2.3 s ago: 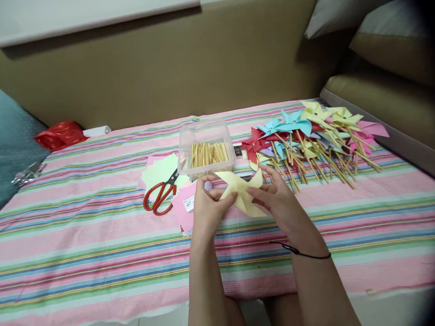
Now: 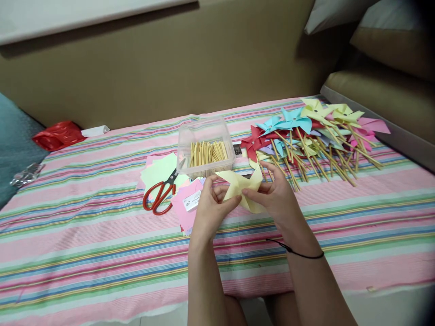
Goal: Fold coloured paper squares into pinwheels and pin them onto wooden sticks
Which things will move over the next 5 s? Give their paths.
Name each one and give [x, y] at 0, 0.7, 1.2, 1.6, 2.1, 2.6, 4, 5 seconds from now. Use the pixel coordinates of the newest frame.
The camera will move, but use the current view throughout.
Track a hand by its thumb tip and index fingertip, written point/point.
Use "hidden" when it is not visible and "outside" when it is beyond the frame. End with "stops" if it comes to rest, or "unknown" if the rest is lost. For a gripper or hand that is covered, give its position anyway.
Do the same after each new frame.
yellow paper pinwheel: [241, 188] [233, 185] [204, 182] [204, 183] [204, 183] [207, 183] [225, 182] [228, 181]
left hand: [246, 194]/[225, 180] [233, 188]/[209, 178] [204, 185]/[181, 184] [202, 186]/[180, 182] [203, 186]/[179, 184] [206, 187]/[182, 184] [225, 186]/[219, 185] [230, 187]/[225, 184]
right hand: [241, 190]/[259, 162] [246, 181]/[264, 158] [249, 182]/[244, 184] unknown

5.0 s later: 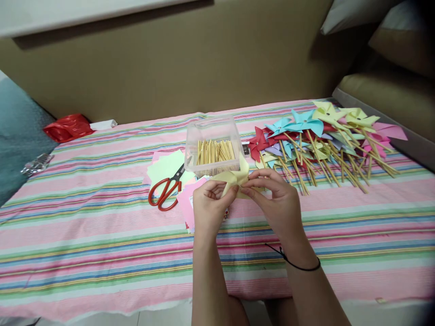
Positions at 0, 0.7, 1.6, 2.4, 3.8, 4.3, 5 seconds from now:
right hand: [242, 186]/[242, 186] [243, 186]/[242, 187] [240, 188]/[265, 176] [244, 187]/[267, 173] [245, 188]/[245, 191] [245, 188]/[245, 192] [245, 186]/[245, 187]

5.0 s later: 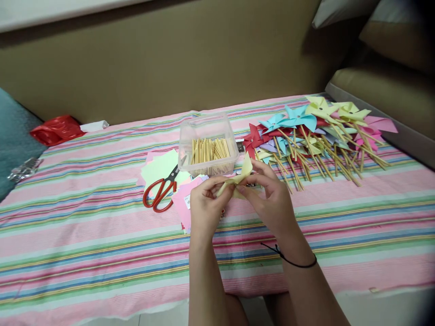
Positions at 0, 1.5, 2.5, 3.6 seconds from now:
left hand: [236, 185]/[234, 180] [240, 186]/[237, 183] [240, 187]/[235, 184] [244, 187]/[232, 178]
right hand: [239, 185]/[239, 186] [239, 185]/[263, 165] [242, 185]/[263, 155] [242, 186]/[261, 162]

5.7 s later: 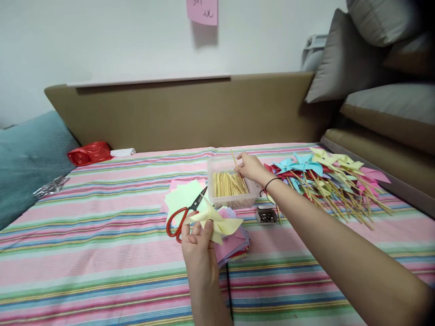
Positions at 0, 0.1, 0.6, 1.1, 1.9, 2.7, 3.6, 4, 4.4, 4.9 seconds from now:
yellow paper pinwheel: [214, 222] [217, 221] [238, 224] [248, 230] [250, 229] [250, 235] [259, 234] [275, 247] [276, 246] [240, 207]
wooden stick: [236, 163] [240, 157] [258, 209] [265, 224] [269, 225] [267, 230] [273, 231] [286, 237] [286, 236] [263, 224]
left hand: [210, 219]/[196, 212] [213, 218]/[197, 211] [237, 219]/[217, 204] [256, 220]/[227, 198] [257, 219]/[229, 202] [246, 221]/[225, 206] [265, 228]/[233, 210] [283, 238]/[260, 214] [287, 237]/[266, 216] [246, 209]/[222, 203]
right hand: [235, 167]/[235, 160] [239, 167]/[236, 163] [266, 218]/[258, 218] [272, 232]/[266, 225] [278, 232]/[272, 226] [276, 240]/[271, 227] [279, 237]/[271, 231] [275, 228]/[271, 223] [274, 226]/[269, 223] [270, 230]/[268, 228]

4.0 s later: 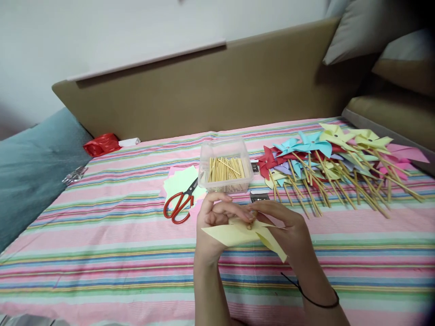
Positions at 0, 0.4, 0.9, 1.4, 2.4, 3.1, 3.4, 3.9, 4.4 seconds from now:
yellow paper pinwheel: [245, 235] [246, 233] [220, 194] [222, 181] [221, 183] [215, 183] [217, 181] [229, 171] [229, 172]
metal thumbtack: hidden hidden hidden [222, 181] [221, 183] [215, 183] [217, 181] [229, 171] [229, 172]
wooden stick: [264, 225] [264, 223] [246, 211] [252, 204] [250, 205] [243, 204] [244, 201] [255, 202] [254, 202]
left hand: [245, 227]/[229, 202] [250, 227]/[233, 205] [220, 197]/[199, 190] [214, 189]/[209, 189] [227, 190]/[216, 184] [219, 192]/[203, 197] [223, 190]/[213, 192] [245, 189]/[246, 196] [247, 187]/[249, 197]
right hand: [255, 215]/[250, 210] [253, 213]/[249, 210] [251, 216]/[251, 214] [262, 216]/[260, 212] [258, 215]/[257, 212] [255, 216]/[252, 213] [257, 213]/[255, 210] [261, 210]/[259, 207] [260, 210]/[259, 208]

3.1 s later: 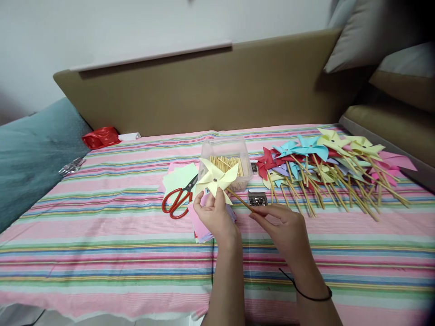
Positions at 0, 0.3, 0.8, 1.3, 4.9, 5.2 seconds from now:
yellow paper pinwheel: [215, 179] [218, 178] [229, 168] [229, 169] hidden hidden
metal thumbtack: [215, 179] [218, 178] [229, 168] [229, 169] hidden hidden
wooden stick: [241, 201] [243, 198] [253, 199] [252, 200] hidden hidden
left hand: [218, 188]/[202, 192] [222, 187]/[212, 189] [244, 186]/[245, 193] [247, 185]/[248, 195] [213, 223]/[204, 208] [211, 217]/[207, 208]
right hand: [252, 213]/[250, 210] [254, 210]/[253, 207] [258, 207]/[257, 205] [258, 207]/[257, 205] [307, 202]/[295, 189] [225, 203]/[223, 203]

